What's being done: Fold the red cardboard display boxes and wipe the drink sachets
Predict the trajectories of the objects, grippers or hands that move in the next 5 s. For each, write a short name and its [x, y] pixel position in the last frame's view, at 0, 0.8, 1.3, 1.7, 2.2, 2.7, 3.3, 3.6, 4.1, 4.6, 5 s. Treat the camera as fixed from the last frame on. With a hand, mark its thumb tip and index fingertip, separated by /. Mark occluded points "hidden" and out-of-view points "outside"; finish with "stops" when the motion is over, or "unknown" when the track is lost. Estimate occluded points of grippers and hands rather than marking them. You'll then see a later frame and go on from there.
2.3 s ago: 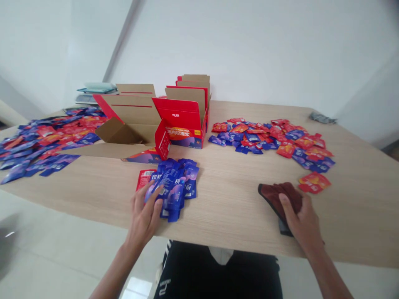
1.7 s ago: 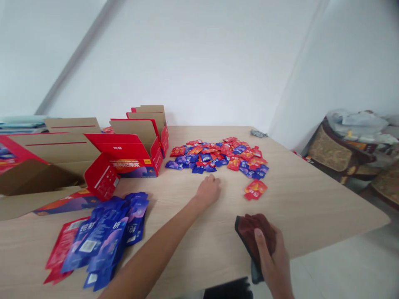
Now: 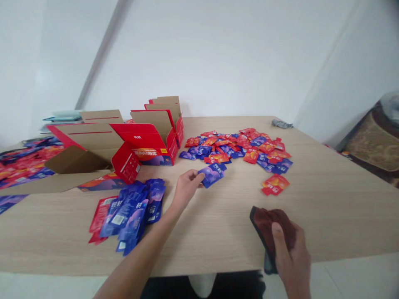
dark brown wiping cloth: [271, 231] [274, 230] [274, 230] [229, 220] [209, 201] [201, 211] [200, 214] [204, 194] [205, 196] [194, 225] [219, 188]
blue drink sachet: [211, 174] [203, 231] [200, 232] [199, 234] [198, 234] [196, 240] [195, 241] [197, 232] [196, 233] [194, 249] [196, 230]
left hand: [205, 172]/[202, 180] [195, 248]/[196, 235] [195, 274]/[197, 251] [194, 279]/[199, 262] [194, 278]/[198, 265] [193, 276]/[199, 265] [192, 275]/[198, 264] [192, 273]/[198, 263] [193, 273]/[198, 262] [193, 273]/[198, 262] [197, 276]/[197, 256]
right hand: [277, 224]/[282, 221] [275, 225]/[286, 221] [275, 226]/[287, 221] [226, 222]/[239, 207] [206, 204]/[211, 193] [199, 214]/[202, 203] [197, 220]/[200, 208] [201, 201]/[207, 188] [203, 199]/[206, 190] [194, 235]/[195, 221] [216, 188]/[224, 177]

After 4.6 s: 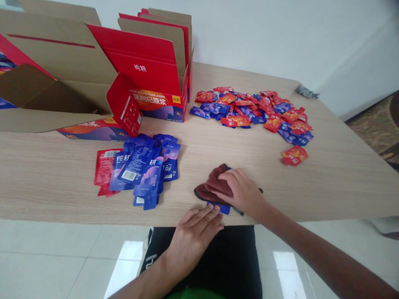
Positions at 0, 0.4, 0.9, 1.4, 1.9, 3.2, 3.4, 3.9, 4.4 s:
dark brown wiping cloth: [216, 186] [246, 153] [272, 182] [273, 180] [273, 180] [219, 190] [237, 158] [224, 179] [265, 169]
blue drink sachet: [219, 207] [223, 192] [226, 194] [222, 187] [231, 190] [219, 213] [228, 191] [224, 201] [227, 192]
left hand: [221, 227]/[224, 218] [230, 231]/[225, 214] [230, 177]/[223, 170] [232, 171]/[231, 175] [219, 222]/[228, 215] [212, 233]/[224, 222] [212, 232]/[223, 222] [210, 231]/[223, 222] [219, 234]/[227, 222]
right hand: [215, 195]/[217, 183] [244, 152]/[253, 142] [277, 179]/[285, 173] [280, 177]/[286, 171] [279, 177]/[285, 172] [216, 196]/[217, 185] [234, 162]/[239, 152] [222, 184]/[225, 173] [268, 169]/[278, 158]

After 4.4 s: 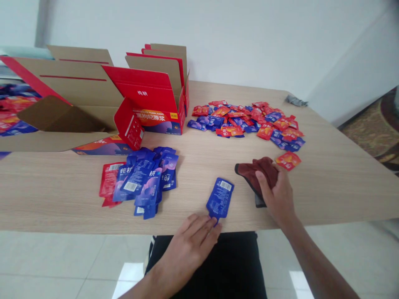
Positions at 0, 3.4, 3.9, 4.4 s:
dark brown wiping cloth: [257, 175] [269, 191] [269, 195] [287, 217]
blue drink sachet: [220, 198] [127, 172] [134, 167] [134, 167]
left hand: [215, 240]/[222, 227] [124, 202]/[123, 200] [198, 195]/[199, 208] [296, 171]/[294, 158]
right hand: [258, 174]/[269, 164] [272, 186]/[278, 181] [275, 187]/[272, 180] [294, 212]/[278, 204]

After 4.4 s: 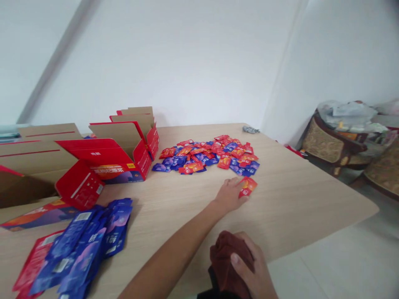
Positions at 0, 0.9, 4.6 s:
red drink sachet: [247, 187] [164, 231] [158, 245]
left hand: [248, 200]/[245, 186] [160, 237]/[159, 229] [155, 253]/[159, 234]
right hand: [231, 254]/[225, 247] [238, 256]/[234, 242] unknown

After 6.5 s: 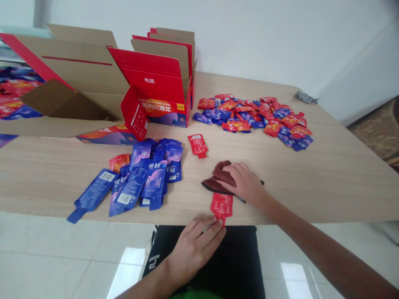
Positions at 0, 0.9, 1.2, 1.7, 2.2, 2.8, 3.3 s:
dark brown wiping cloth: [221, 179] [279, 179] [280, 179] [279, 180] [226, 194] [222, 196] [272, 166]
red drink sachet: [222, 204] [227, 199] [232, 189] [231, 190] [242, 177] [239, 178] [233, 192]
left hand: [217, 239]/[227, 230] [209, 196]/[213, 183] [220, 179]/[222, 170] [241, 226]/[237, 214] [225, 229]/[234, 219] [224, 228]/[234, 218] [243, 232]/[240, 211]
right hand: [221, 182]/[222, 171] [284, 175]/[291, 170] [287, 176]/[293, 171] [285, 176]/[289, 171] [225, 198]/[227, 187] [224, 199]/[225, 189] [273, 166]/[284, 157]

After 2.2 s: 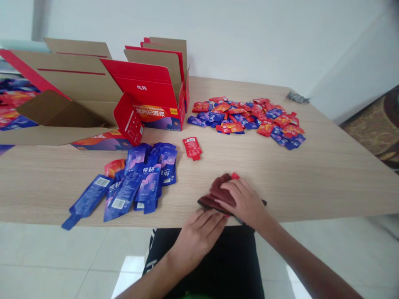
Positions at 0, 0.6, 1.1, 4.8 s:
dark brown wiping cloth: [219, 195] [215, 197] [264, 166] hidden
red drink sachet: [234, 178] [232, 179] [226, 193] hidden
red drink sachet: [114, 168] [114, 168] [114, 168] [193, 145]
left hand: [219, 230]/[228, 219] [218, 229]/[228, 219] [236, 232]/[233, 211] [193, 157]/[197, 156]
right hand: [218, 199]/[220, 188] [218, 200]/[218, 190] [264, 165]/[276, 156] unknown

